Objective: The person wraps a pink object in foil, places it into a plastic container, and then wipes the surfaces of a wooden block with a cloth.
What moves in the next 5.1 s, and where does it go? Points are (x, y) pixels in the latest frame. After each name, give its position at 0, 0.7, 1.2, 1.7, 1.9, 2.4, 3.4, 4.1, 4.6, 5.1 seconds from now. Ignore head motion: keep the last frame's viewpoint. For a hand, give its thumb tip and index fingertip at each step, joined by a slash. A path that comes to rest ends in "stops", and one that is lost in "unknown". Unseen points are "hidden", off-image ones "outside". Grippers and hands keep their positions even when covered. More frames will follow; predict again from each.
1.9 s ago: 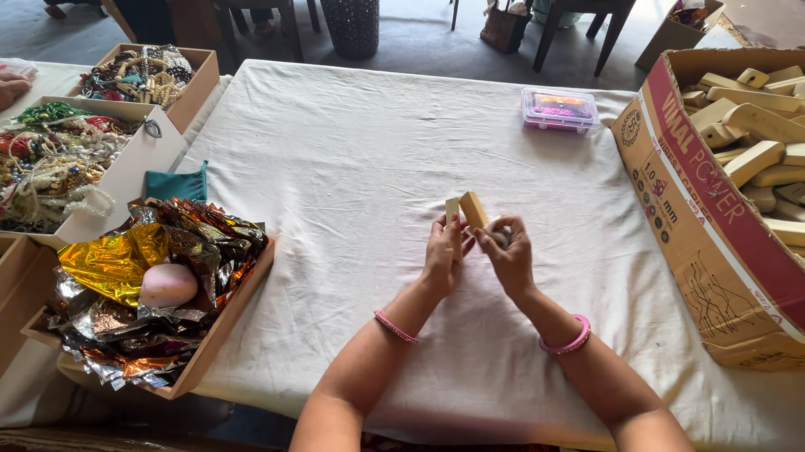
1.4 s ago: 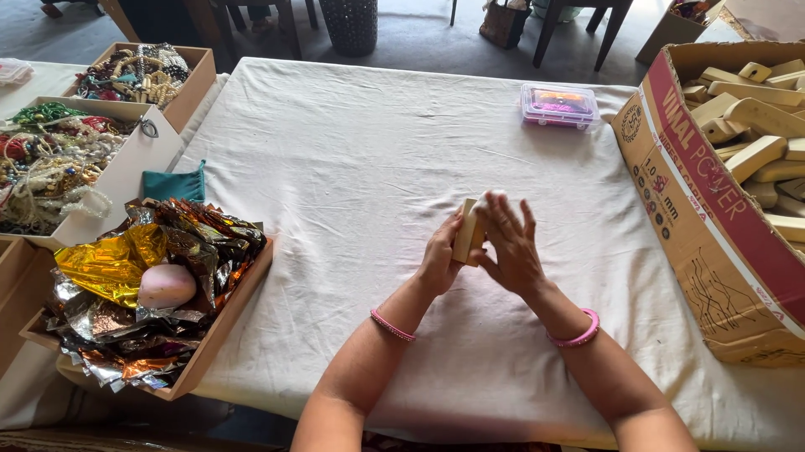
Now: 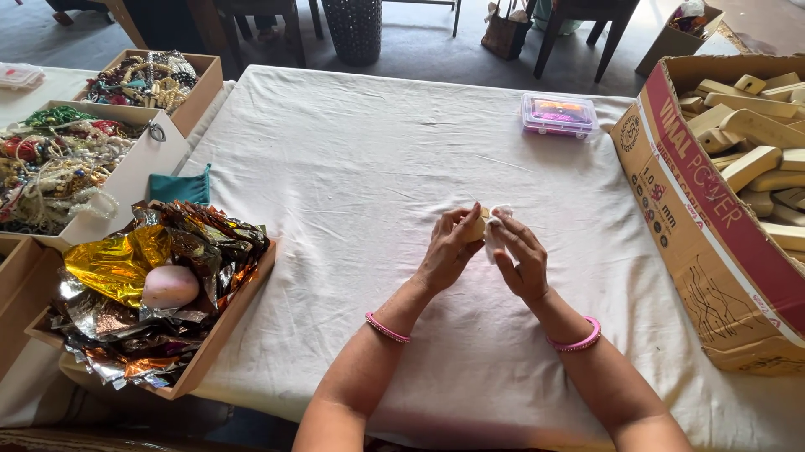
wooden block: (475, 230) (486, 235) (463, 218) (469, 256) (445, 219) (470, 229) (471, 242) (475, 209) (475, 242) (485, 229)
wooden block: (481, 220) (488, 225) (450, 213) (460, 256) (431, 214) (457, 225) (468, 236) (465, 207) (468, 241) (478, 225)
small white cloth: (494, 234) (498, 231) (467, 233) (496, 214) (457, 241) (494, 240) (498, 227) (467, 234) (495, 213) (503, 232)
left hand: (483, 243)/(483, 206) (490, 249)/(490, 211) (444, 215)/(455, 197) (463, 228)/(478, 216) (422, 207)/(448, 197) (477, 247)/(450, 192) (466, 262)/(464, 202) (453, 215)/(465, 207) (465, 223)/(480, 220) (470, 224)/(480, 210)
right hand: (495, 242)/(494, 217) (506, 234)/(496, 213) (455, 285)/(451, 250) (470, 252)/(480, 213) (446, 292)/(441, 264) (476, 255)/(480, 224) (491, 246)/(487, 237) (473, 251)/(461, 237) (488, 236)/(472, 227) (516, 225)/(513, 212)

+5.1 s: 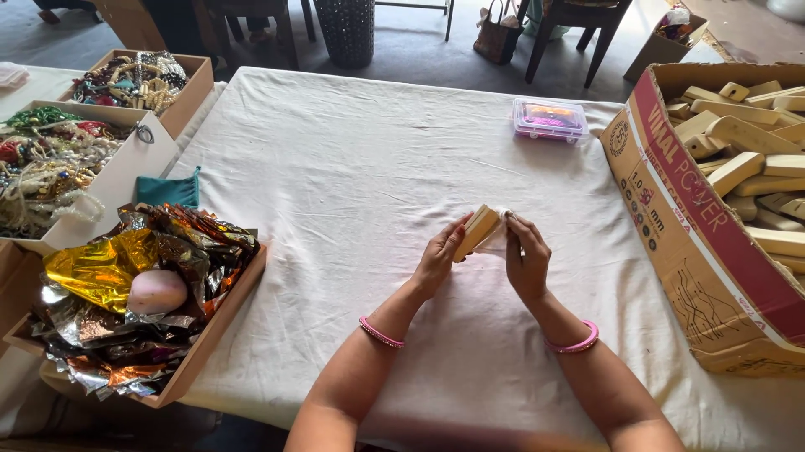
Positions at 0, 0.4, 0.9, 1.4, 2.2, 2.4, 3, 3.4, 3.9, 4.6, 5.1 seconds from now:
wooden block: (478, 234) (468, 225) (464, 218) (473, 214) (466, 243) (476, 242) (508, 238) stops
wooden block: (470, 229) (461, 222) (452, 214) (466, 211) (461, 234) (462, 234) (466, 236) (458, 238) (452, 218) hidden hidden
small white cloth: (496, 236) (473, 217) (446, 245) (464, 228) (480, 223) (473, 223) (490, 231) (465, 246) (492, 223) (449, 252) (443, 250)
left hand: (462, 228)/(472, 214) (448, 224)/(464, 216) (431, 219)/(458, 219) (443, 224)/(465, 220) (470, 252)/(458, 225) (461, 239)/(456, 216) (477, 247)/(464, 230) (450, 253)/(449, 230) (451, 220)/(435, 193) (447, 217)/(460, 213) (445, 216)/(457, 210)
right hand: (508, 229)/(505, 215) (458, 262)/(459, 231) (444, 293)/(439, 259) (451, 275)/(450, 239) (482, 239)/(471, 224) (480, 242)/(464, 229) (500, 225)/(495, 210) (457, 274)/(461, 258) (482, 234)/(477, 225) (444, 279)/(454, 225) (442, 280)/(446, 231)

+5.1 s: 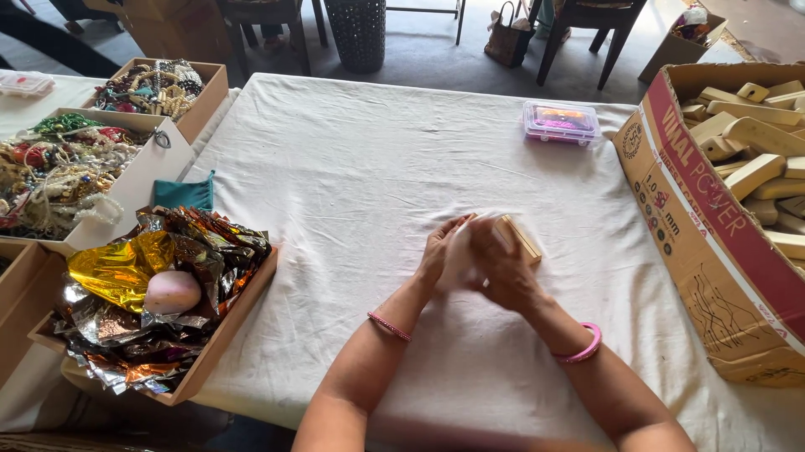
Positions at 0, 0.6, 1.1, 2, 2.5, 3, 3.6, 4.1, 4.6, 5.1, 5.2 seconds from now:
wooden block: (522, 240) (522, 240) (522, 240) (522, 240) (503, 242) (491, 277) (477, 259) (470, 242) (473, 251) (470, 234) (465, 231)
wooden block: hidden (467, 223) (461, 261) (458, 246) (453, 257) (426, 272) stops
small white cloth: (459, 256) (456, 263) (478, 235) (463, 252) (519, 240) (505, 259) (504, 235) (481, 266) (502, 210) (478, 238) (469, 238)
left hand: (462, 222)/(474, 216) (456, 219)/(467, 213) (468, 221)/(481, 219) (451, 214)/(476, 218) (465, 246)/(465, 226) (490, 259)/(506, 224) (454, 221)/(496, 219) (459, 215)/(475, 214) (464, 216)/(481, 210) (447, 209)/(484, 211) (433, 207)/(479, 208)
right hand: (458, 286)/(463, 237) (454, 288)/(460, 239) (469, 264)/(483, 215) (465, 271)/(458, 243) (512, 251)/(526, 230) (490, 260)/(490, 246) (467, 289)/(476, 237) (476, 264)/(470, 250) (470, 250)/(476, 212) (467, 262)/(464, 239) (457, 275)/(450, 258)

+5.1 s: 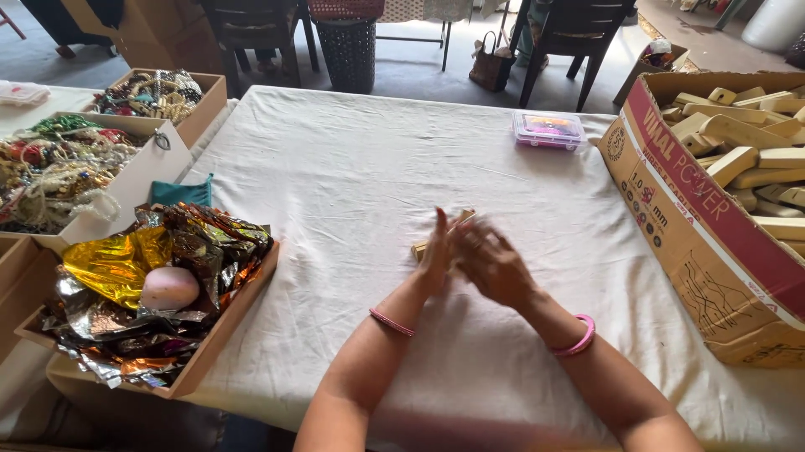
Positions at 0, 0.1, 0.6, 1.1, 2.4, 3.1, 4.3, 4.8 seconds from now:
wooden block: (460, 226) (456, 223) (458, 229) (457, 225) (473, 239) (465, 264) (487, 255) (482, 259)
small white cloth: (468, 235) (459, 236) (463, 242) (459, 242) (490, 243) (473, 227) (504, 232) (500, 230)
left hand: (437, 209)/(472, 213) (423, 208)/(467, 210) (425, 213)/(465, 226) (443, 218)/(463, 233) (481, 240)/(478, 233) (455, 233)/(466, 222) (495, 253)/(489, 239) (489, 250)/(491, 248)
right hand: (458, 259)/(455, 236) (448, 272)/(441, 255) (448, 272)/(445, 250) (461, 260)/(451, 238) (496, 241)/(488, 220) (467, 262)/(467, 231) (515, 234)/(505, 231) (505, 233)/(498, 229)

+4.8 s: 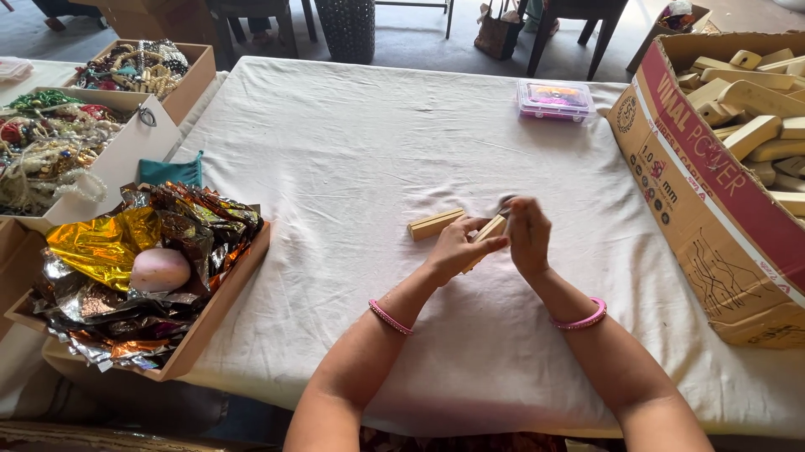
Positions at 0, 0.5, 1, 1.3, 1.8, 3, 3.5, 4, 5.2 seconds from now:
wooden block: (487, 237) (481, 245) (468, 231) (465, 244) (473, 253) stops
wooden block: (435, 223) (435, 223) (435, 223) (435, 223) (452, 217) (467, 216) (478, 221) (482, 216) (474, 214)
small white cloth: (506, 206) (496, 203) (486, 212) (473, 198) (500, 216) (486, 217) (499, 237) (501, 211) (499, 228)
left hand: (494, 227)/(496, 224) (475, 216)/(489, 230) (457, 206)/(468, 199) (458, 211)/(471, 205) (442, 218)/(441, 198) (459, 208)/(470, 184) (479, 211)/(484, 195) (482, 213)/(482, 195) (467, 206)/(468, 188)
right hand: (511, 209)/(503, 205) (497, 216)/(502, 186) (482, 222)/(492, 185) (460, 253)/(468, 203) (502, 214)/(495, 194) (472, 232)/(488, 190) (513, 211)/(508, 197) (510, 208)/(506, 188) (496, 219)/(493, 203)

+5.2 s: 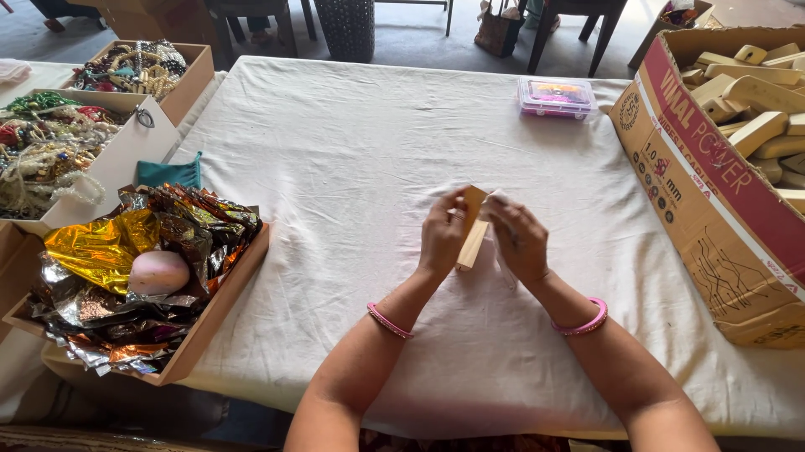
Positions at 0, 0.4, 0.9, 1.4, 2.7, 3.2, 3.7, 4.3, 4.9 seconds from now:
wooden block: (473, 245) (473, 245) (473, 245) (473, 245) (463, 218) (462, 218) (463, 190) (457, 209) (469, 207)
wooden block: (468, 211) (482, 226) (475, 228) (463, 213) (449, 216) (454, 218) (456, 191) (445, 200) (457, 203)
small white cloth: (497, 226) (498, 205) (498, 223) (497, 242) (482, 233) (480, 246) (459, 218) (479, 235) (483, 231)
left hand: (464, 205)/(466, 187) (473, 216)/(483, 193) (474, 216)/(483, 206) (476, 212)/(467, 195) (441, 197)/(455, 198) (444, 207)/(453, 198) (448, 205)/(469, 204) (457, 202)/(438, 181) (475, 209)/(447, 179)
right hand: (493, 218)/(491, 202) (481, 238)/(506, 184) (495, 224)/(506, 179) (505, 208)/(499, 195) (462, 234)/(474, 198) (479, 228)/(477, 204) (451, 247)/(455, 203) (456, 239)/(469, 208) (470, 235)/(476, 204)

